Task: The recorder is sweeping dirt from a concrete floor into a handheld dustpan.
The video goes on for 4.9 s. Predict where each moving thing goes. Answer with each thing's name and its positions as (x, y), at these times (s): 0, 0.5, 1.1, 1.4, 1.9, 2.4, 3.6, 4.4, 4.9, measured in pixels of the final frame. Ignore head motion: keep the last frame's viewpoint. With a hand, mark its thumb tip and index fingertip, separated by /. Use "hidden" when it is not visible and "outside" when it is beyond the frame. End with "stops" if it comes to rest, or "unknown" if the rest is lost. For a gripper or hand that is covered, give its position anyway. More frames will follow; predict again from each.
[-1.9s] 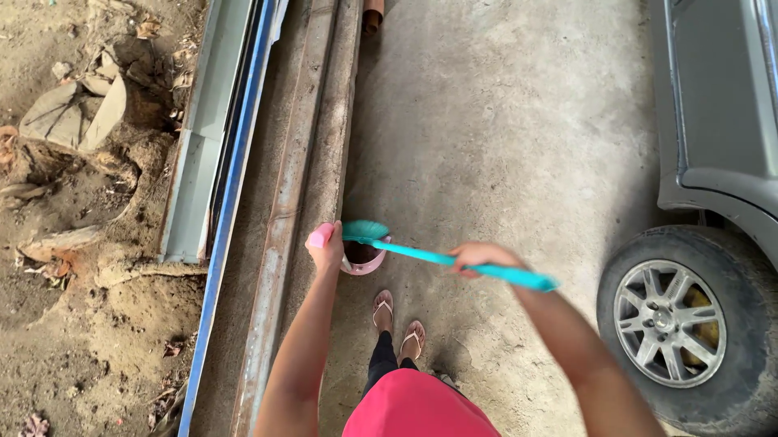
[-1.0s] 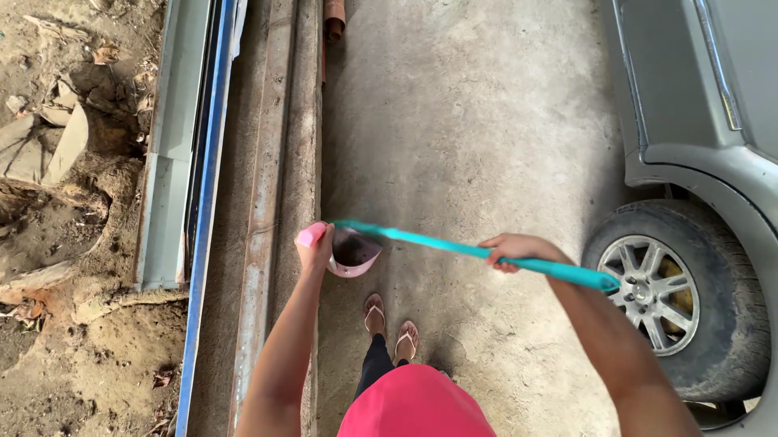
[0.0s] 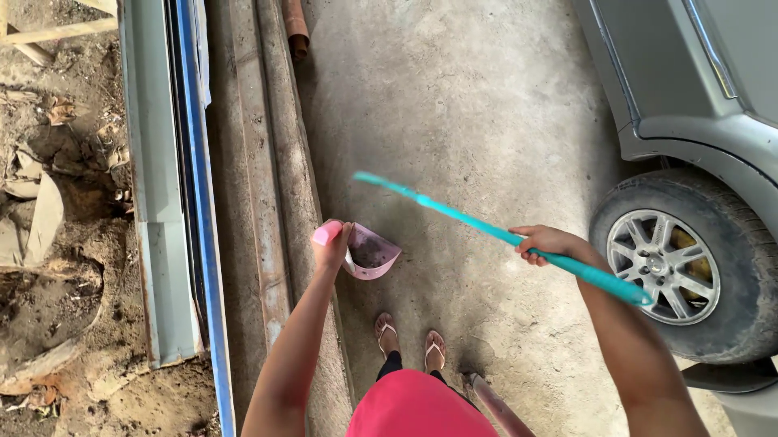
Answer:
pink long-handled dustpan: (370, 254) (366, 247) (378, 271) (389, 295) (391, 330) (408, 299) (415, 304) (413, 311) (406, 307)
teal plastic broom: (480, 226) (442, 262) (495, 256) (474, 309) (511, 298) (521, 353) (459, 432) (457, 429) (479, 422)
left hand: (349, 224)/(345, 229) (353, 226)/(349, 225) (360, 246)/(357, 248) (373, 269)/(370, 268) (360, 321)/(358, 326) (345, 332)/(350, 337) (314, 365)/(317, 359) (312, 363)/(313, 360) (308, 362)/(309, 360)
right hand: (519, 253)/(509, 232) (463, 287)/(452, 268) (494, 287)/(498, 281) (501, 332)/(488, 318) (522, 333)/(520, 322) (546, 371)/(546, 377) outside outside outside

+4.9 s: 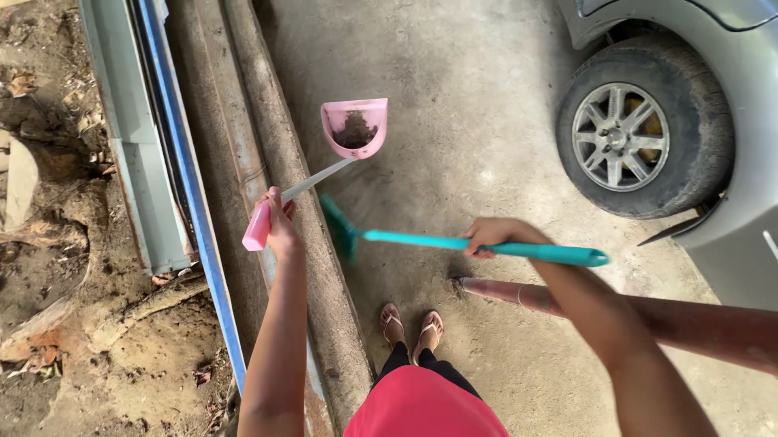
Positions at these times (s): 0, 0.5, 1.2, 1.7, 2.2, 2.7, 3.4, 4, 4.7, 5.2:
pink long-handled dustpan: (355, 131) (358, 134) (367, 137) (362, 139) (361, 135) (366, 123) (344, 76) (332, 47) (339, 22) (362, 32)
teal plastic broom: (447, 243) (453, 223) (452, 223) (457, 248) (448, 230) (461, 204) (423, 157) (426, 166) (414, 175) (435, 173)
left hand: (271, 189)/(275, 196) (273, 192)/(277, 197) (285, 189)/(287, 194) (281, 191)/(284, 197) (277, 189)/(281, 195) (279, 179)/(283, 184) (264, 139)/(268, 144) (252, 120)/(254, 124) (241, 86)/(247, 91) (273, 63)/(275, 73)
right hand: (467, 255)/(470, 256) (470, 244)/(473, 246) (465, 244)/(469, 244) (478, 258)/(482, 261) (471, 240)/(476, 245) (476, 223)/(482, 225) (438, 178)/(442, 178) (445, 178)/(451, 179) (430, 186)/(436, 189) (458, 184)/(457, 189)

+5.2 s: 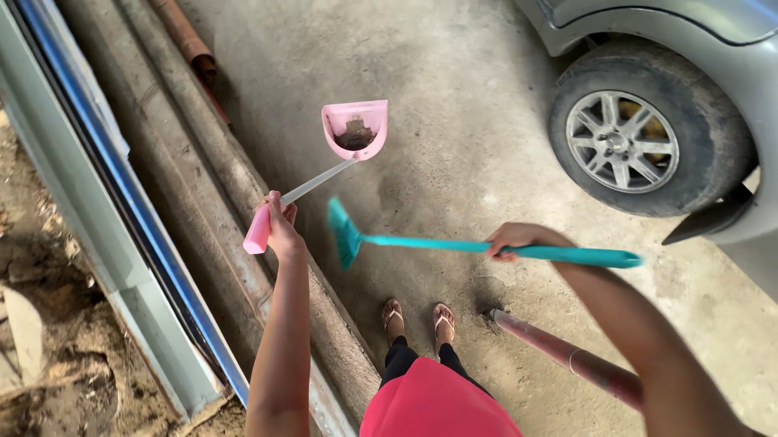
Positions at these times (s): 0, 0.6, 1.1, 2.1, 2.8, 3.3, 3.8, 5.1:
pink long-handled dustpan: (355, 134) (379, 176) (435, 219) (471, 232) (444, 193) (428, 167) (433, 165) (431, 187)
teal plastic broom: (459, 246) (530, 243) (591, 286) (605, 293) (561, 274) (483, 230) (560, 225) (456, 274)
left hand: (272, 193)/(274, 199) (313, 186)/(307, 191) (396, 211)/(397, 206) (437, 214)/(439, 210) (411, 173)/(412, 168) (394, 147)/(396, 142) (402, 148)/(404, 142) (423, 171)/(428, 168)
right hand: (487, 256)/(487, 259) (546, 249)/(550, 257) (594, 320)/(598, 323) (604, 321)/(603, 320) (565, 297)/(559, 287) (490, 261)/(490, 260) (564, 246)/(561, 246) (449, 276)/(448, 284)

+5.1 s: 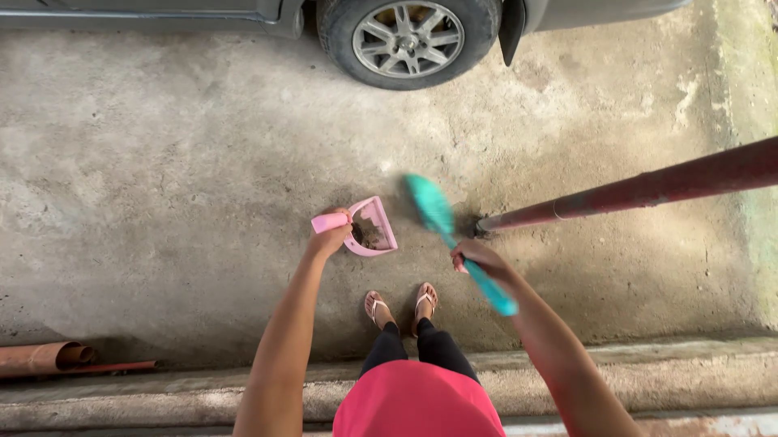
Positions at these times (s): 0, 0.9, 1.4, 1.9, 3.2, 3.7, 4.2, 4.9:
pink long-handled dustpan: (368, 229) (319, 249) (301, 248) (297, 261) (273, 303) (263, 315) (266, 319) (199, 325)
teal plastic broom: (453, 245) (410, 253) (433, 181) (386, 233) (353, 174) (335, 258) (340, 212) (361, 220)
left hand: (349, 227)/(350, 222) (287, 247)/(286, 244) (263, 261)/(261, 259) (271, 264)/(266, 262) (231, 336)/(226, 337) (231, 337)/(227, 338) (224, 347)/(228, 357) (259, 405)/(269, 397)
right hand: (452, 253)/(458, 257) (422, 265)/(419, 262) (447, 200)/(440, 195) (405, 234)/(397, 234) (377, 188)/(376, 185) (353, 255)/(344, 257) (359, 207)/(365, 209) (371, 203)/(370, 201)

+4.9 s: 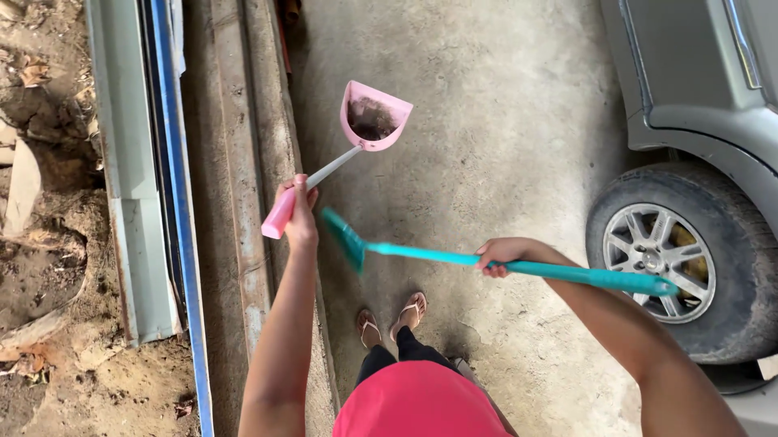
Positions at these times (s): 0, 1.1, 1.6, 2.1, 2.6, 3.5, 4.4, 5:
pink long-handled dustpan: (372, 119) (377, 88) (371, 42) (370, 17) outside outside outside outside
teal plastic broom: (459, 259) (457, 201) (452, 190) (423, 144) (399, 147) (423, 70) (391, 41) (379, 18)
left hand: (298, 177)/(302, 183) (296, 173)/(298, 178) (298, 122)/(300, 126) (298, 88)/(300, 93) (282, 58)/(285, 65) outside outside outside
right hand: (478, 269)/(480, 268) (467, 220)/(472, 221) (470, 194)/(475, 199) (433, 158)/(439, 162) (407, 149)/(414, 152) (434, 77)/(440, 78) (401, 52)/(405, 55) (386, 17)/(390, 20)

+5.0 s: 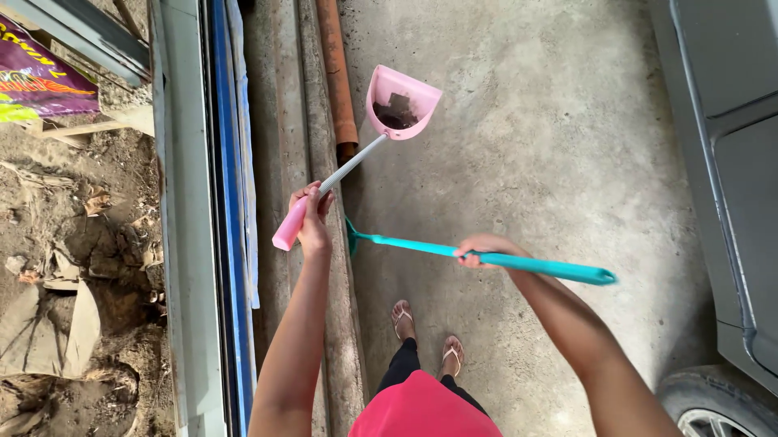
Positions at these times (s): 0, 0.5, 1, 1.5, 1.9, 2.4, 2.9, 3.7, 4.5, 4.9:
pink long-handled dustpan: (400, 107) (398, 97) (396, 65) (397, 43) (414, 40) (433, 30) (446, 93) (443, 177) (441, 188) (446, 177)
teal plastic broom: (446, 251) (450, 228) (444, 184) (475, 199) (493, 152) (497, 172) (560, 195) (498, 251) (477, 253) (560, 261)
left hand: (312, 190)/(311, 190) (310, 170)/(309, 171) (316, 142)/(314, 145) (328, 117)/(325, 121) (340, 107)/(336, 111) (349, 82)/(346, 86) (388, 99)/(385, 99) (429, 146)/(420, 148) (437, 161)/(430, 160) (410, 144)/(409, 138)
right hand: (455, 252)/(459, 255) (458, 237)/(464, 239) (451, 194)/(454, 197) (485, 199)/(492, 201) (504, 168)/(508, 170) (509, 186)/(514, 189) (559, 214)/(559, 215) (499, 270)/(496, 271) (478, 269)/(477, 270) (557, 283)/(554, 283)

